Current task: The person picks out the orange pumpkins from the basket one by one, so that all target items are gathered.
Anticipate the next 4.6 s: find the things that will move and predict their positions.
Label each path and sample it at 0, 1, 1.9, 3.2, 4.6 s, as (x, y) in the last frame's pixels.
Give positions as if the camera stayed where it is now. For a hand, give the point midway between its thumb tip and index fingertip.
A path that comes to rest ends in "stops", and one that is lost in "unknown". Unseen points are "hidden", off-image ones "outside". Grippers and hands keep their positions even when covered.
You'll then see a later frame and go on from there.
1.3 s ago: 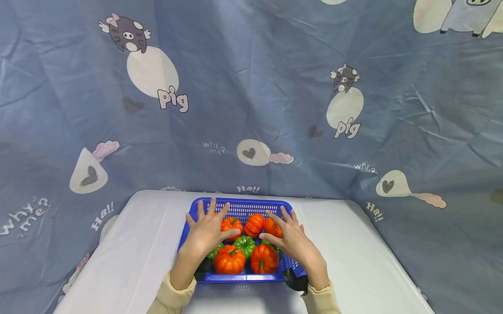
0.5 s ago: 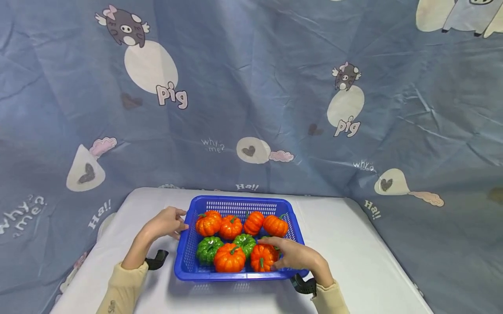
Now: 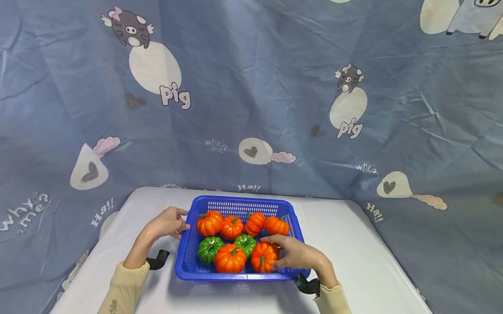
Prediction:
orange toy pumpkin: (266, 257) (316, 218) (320, 228) hidden (319, 229)
right hand: (261, 254) (314, 217) (321, 228) (294, 218) (268, 226)

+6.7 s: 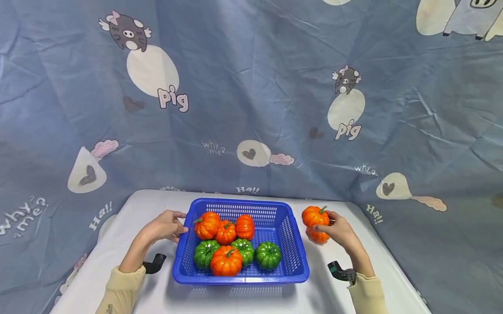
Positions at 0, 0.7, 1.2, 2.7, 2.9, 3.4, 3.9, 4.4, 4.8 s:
orange toy pumpkin: (315, 217) (342, 235) hidden (341, 233) stops
orange toy pumpkin: (226, 261) (226, 261) (226, 261) (225, 261) (226, 261) (252, 242) (321, 231) (333, 243) (331, 245)
right hand: (313, 220) (341, 238) unknown

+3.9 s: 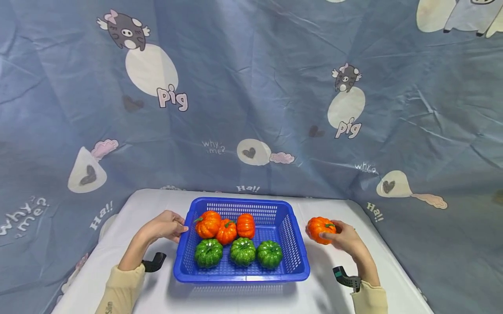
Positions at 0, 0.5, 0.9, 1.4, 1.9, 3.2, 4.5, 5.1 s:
orange toy pumpkin: (321, 229) (333, 242) stops
orange toy pumpkin: (245, 226) (245, 226) (245, 226) (245, 226) (245, 226) (255, 229) (344, 223) (362, 242)
right hand: (318, 229) (331, 241) (328, 242) (320, 227) (265, 220) (251, 229) (341, 222) (360, 241)

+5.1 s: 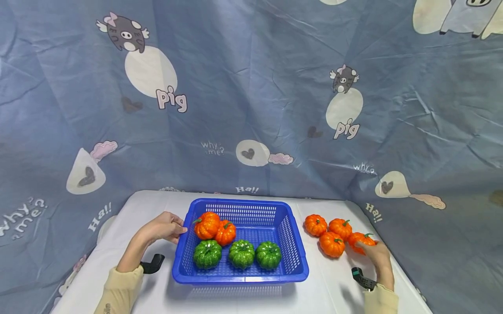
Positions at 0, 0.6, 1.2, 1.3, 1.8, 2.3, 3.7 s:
orange toy pumpkin: (207, 225) (207, 225) (207, 225) (207, 225) (207, 225) (207, 225) (218, 226)
right hand: (359, 242) (356, 245) (358, 232) (353, 228) (293, 215) (235, 217) (216, 223)

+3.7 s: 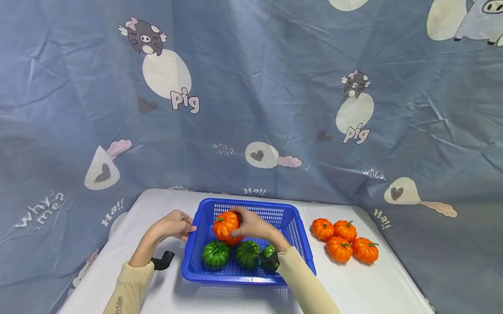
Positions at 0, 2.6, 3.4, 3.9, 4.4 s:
orange toy pumpkin: (226, 226) (361, 259) stops
right hand: (224, 223) (362, 252) (267, 214) (232, 226) (227, 234)

